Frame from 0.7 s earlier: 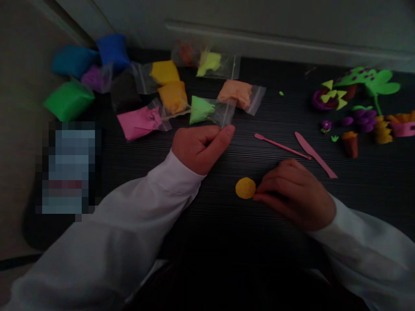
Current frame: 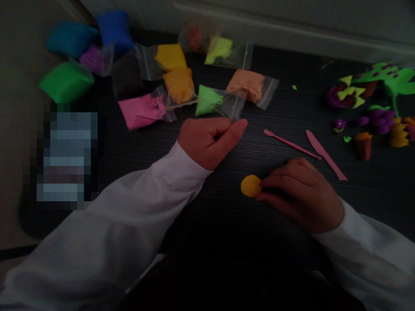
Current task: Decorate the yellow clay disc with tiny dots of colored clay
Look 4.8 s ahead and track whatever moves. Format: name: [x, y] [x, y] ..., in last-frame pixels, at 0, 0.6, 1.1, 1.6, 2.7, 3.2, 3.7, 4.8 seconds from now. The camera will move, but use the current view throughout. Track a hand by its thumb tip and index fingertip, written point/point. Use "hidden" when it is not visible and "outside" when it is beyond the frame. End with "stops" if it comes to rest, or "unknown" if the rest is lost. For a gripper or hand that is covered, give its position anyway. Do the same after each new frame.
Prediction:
right hand: [264, 199]/[261, 186] [266, 196]/[267, 191] [259, 194]/[266, 186] [260, 194]/[268, 185] [265, 201]/[260, 193] stops

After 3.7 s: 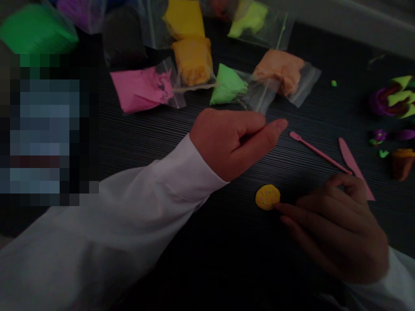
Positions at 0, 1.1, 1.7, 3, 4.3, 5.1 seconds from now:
right hand: [287, 218]/[280, 211] [288, 218]/[280, 209] [287, 217]/[280, 208] [290, 217]/[282, 211] [289, 215]/[279, 201] [280, 217]/[271, 205]

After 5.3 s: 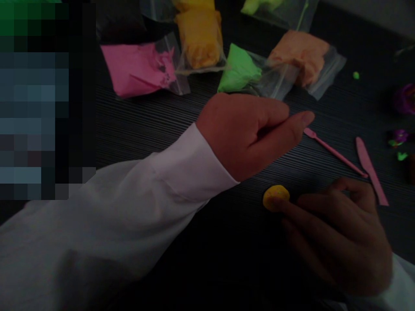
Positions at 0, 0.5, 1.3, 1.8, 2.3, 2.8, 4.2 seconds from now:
yellow clay disc: [276, 198] [277, 198] [277, 198] [277, 198] [277, 198] [276, 197] [263, 182]
left hand: [313, 118]/[253, 152] [310, 121]/[249, 151] [311, 118]/[249, 150] [311, 117]/[250, 149] [311, 117]/[251, 151] [310, 117]/[251, 151] [244, 94]/[246, 79]
right hand: [287, 221]/[279, 206] [287, 224]/[279, 206] [286, 224]/[276, 210] [288, 222]/[279, 206] [289, 218]/[280, 201] [284, 217]/[277, 193] [337, 159]/[329, 152]

